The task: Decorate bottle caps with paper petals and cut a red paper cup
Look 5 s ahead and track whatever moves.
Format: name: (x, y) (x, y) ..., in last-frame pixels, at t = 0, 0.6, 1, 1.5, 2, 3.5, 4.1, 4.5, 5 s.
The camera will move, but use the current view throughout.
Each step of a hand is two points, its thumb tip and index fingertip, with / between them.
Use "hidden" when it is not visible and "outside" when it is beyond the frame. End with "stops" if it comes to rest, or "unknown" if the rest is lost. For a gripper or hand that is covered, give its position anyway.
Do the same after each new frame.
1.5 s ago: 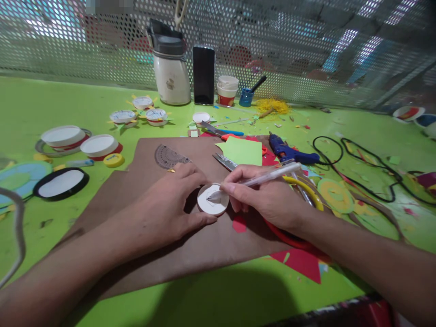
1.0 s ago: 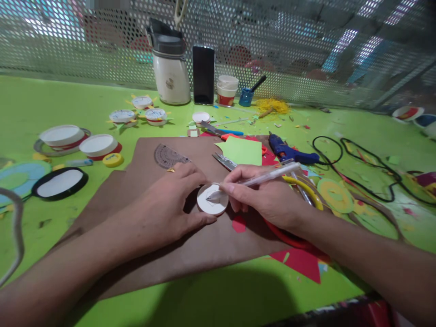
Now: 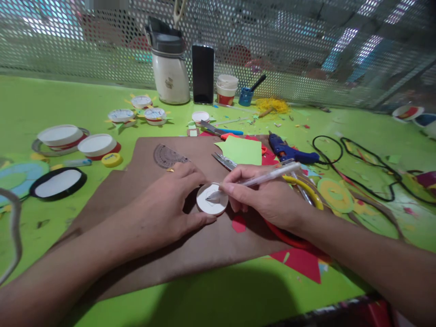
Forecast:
white round paper cup base: (212, 200) (212, 199) (212, 199) (212, 199) (212, 200) (210, 189) (212, 195) (212, 198) (208, 201)
left hand: (215, 214)/(210, 195) (214, 213)/(211, 195) (214, 213)/(211, 195) (214, 213)/(211, 194) (215, 213)/(211, 195) (216, 207)/(219, 174) (219, 219)/(226, 181) (219, 222)/(227, 180) (213, 226)/(218, 189)
right hand: (221, 188)/(225, 195) (223, 187)/(227, 194) (222, 188)/(227, 196) (222, 187)/(226, 195) (222, 187)/(227, 195) (230, 177)/(223, 166) (229, 185)/(223, 173) (229, 187)/(223, 175) (245, 154)/(235, 149)

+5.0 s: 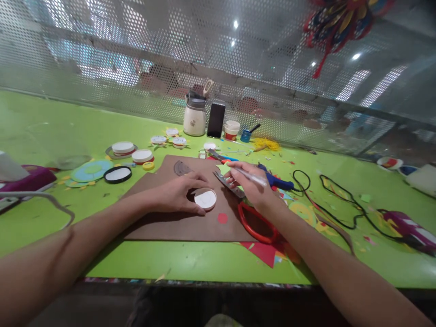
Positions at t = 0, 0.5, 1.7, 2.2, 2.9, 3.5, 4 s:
left hand: (205, 214)/(213, 193) (206, 211)/(213, 180) (206, 204)/(211, 182) (198, 177)/(204, 173) (191, 203)/(212, 175) (206, 206)/(213, 189) (201, 206)/(209, 188)
right hand: (230, 170)/(227, 168) (247, 158)/(246, 152) (256, 164)/(250, 159) (237, 182)/(232, 167) (237, 192)/(222, 182) (259, 179)/(249, 170) (258, 174)/(250, 170)

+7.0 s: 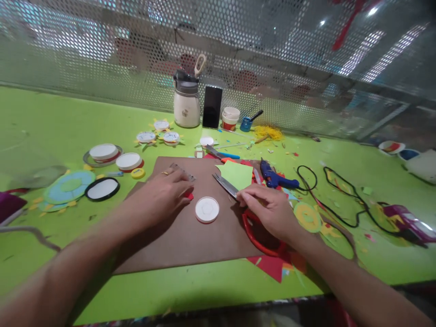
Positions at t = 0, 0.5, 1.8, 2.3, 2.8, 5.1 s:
small red paper hexagon: (199, 198) (189, 196) hidden (186, 196) (182, 192) (194, 188)
right hand: (245, 195)/(238, 200) (256, 183)/(250, 188) (261, 176)/(255, 179) (258, 183)/(257, 189) (250, 186)/(248, 192) (277, 176)/(271, 172)

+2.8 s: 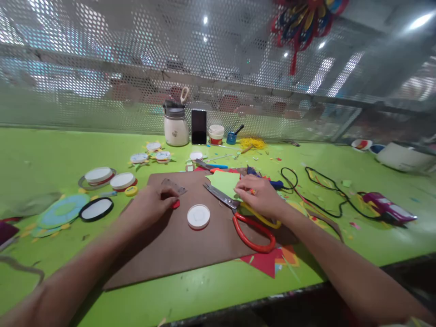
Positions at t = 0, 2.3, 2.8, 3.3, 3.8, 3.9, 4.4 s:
white round paper cup base: (198, 216) (198, 216) (198, 216) (198, 216) (198, 216) (200, 216) (204, 227)
small red paper hexagon: (176, 204) (185, 197) (209, 210) (231, 222) (228, 220) (228, 220) hidden
left hand: (176, 198)/(179, 202) (191, 201)/(186, 203) (211, 206)/(213, 209) (237, 218)/(238, 227) (203, 229)/(200, 197) (205, 230)/(202, 197) (206, 238)/(211, 203)
right hand: (236, 190)/(236, 196) (255, 176)/(249, 174) (252, 177)/(247, 175) (248, 176)/(242, 173) (245, 181)/(240, 179) (242, 185)/(241, 189) (236, 194)/(224, 199)

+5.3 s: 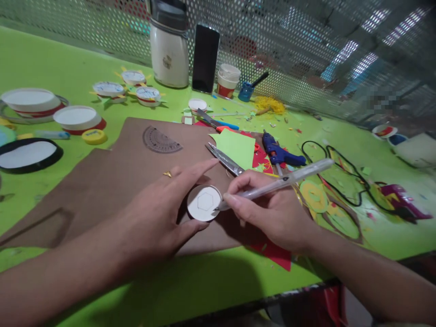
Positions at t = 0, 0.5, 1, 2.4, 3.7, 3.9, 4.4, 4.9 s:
left hand: (205, 216)/(216, 164) (207, 217)/(218, 178) (206, 216)/(218, 172) (206, 213)/(218, 172) (212, 224)/(218, 171) (208, 215)/(217, 169) (204, 214)/(219, 170) (203, 214)/(220, 169)
right hand: (225, 201)/(229, 206) (223, 200)/(225, 210) (221, 202)/(222, 210) (222, 205)/(222, 212) (221, 198)/(223, 205) (222, 195)/(224, 203) (220, 201)/(221, 205) (219, 202)/(221, 207)

